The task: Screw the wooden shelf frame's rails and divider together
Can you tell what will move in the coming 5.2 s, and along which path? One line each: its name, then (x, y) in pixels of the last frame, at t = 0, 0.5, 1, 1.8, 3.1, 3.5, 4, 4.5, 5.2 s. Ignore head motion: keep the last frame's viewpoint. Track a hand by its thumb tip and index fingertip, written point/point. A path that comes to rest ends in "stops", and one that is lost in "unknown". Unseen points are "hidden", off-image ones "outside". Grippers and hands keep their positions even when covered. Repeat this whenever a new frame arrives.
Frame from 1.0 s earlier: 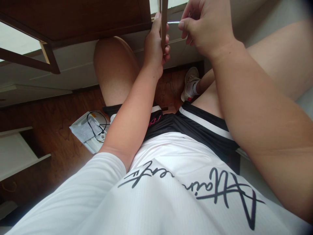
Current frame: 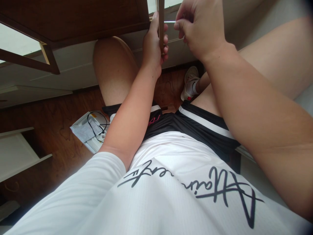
wooden shelf frame end rail: (161, 25) (161, 25) (161, 26) (162, 28) (162, 30) (161, 31) (161, 32) (162, 34) (160, 36)
left hand: (157, 8)/(168, 30) (157, 9)/(167, 32) (157, 8)/(167, 31) (158, 11)/(169, 31) (160, 10)/(168, 31) (156, 3)/(168, 30) (157, 9)/(168, 31) (158, 10)/(167, 32) (153, 17)/(167, 31)
right hand: (176, 26)/(174, 30) (176, 13)/(173, 36) (177, 13)/(173, 35) (180, 8)/(176, 39) (174, 12)/(173, 31) (176, 9)/(171, 38) (176, 21)/(174, 40) (174, 26)/(172, 40) (177, 22)/(178, 39)

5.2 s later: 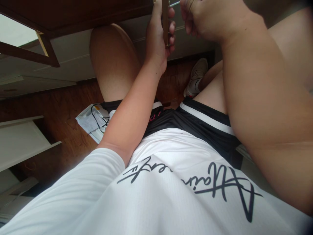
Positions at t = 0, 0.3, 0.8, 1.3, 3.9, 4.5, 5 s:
left hand: outside/(174, 16) outside/(175, 17) outside/(174, 17) outside/(176, 19) outside/(174, 16) (160, 2)/(173, 14) (158, 6)/(172, 13)
right hand: (186, 4)/(186, 27) (191, 1)/(189, 26) (185, 3)/(185, 22) (173, 5)/(182, 22) (184, 2)/(184, 19) (176, 3)/(187, 18) (184, 9)/(187, 21)

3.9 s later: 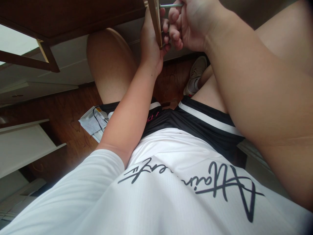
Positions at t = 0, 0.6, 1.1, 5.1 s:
silver hex key: (171, 6) (167, 5) hidden (165, 9)
left hand: outside/(167, 16) (152, 3)/(166, 14) (151, 7)/(165, 13) (152, 6)/(164, 12)
right hand: (176, 2)/(176, 19) (168, 3)/(180, 17) (177, 8)/(181, 20) (185, 7)/(182, 19)

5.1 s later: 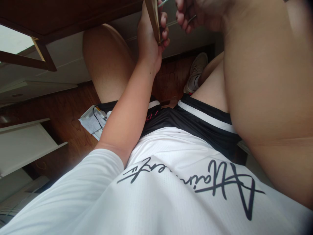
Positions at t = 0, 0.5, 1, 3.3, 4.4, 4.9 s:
left hand: outside/(162, 6) (150, 1)/(162, 6) outside/(163, 5) outside/(163, 5) outside/(165, 5) outside/(165, 6)

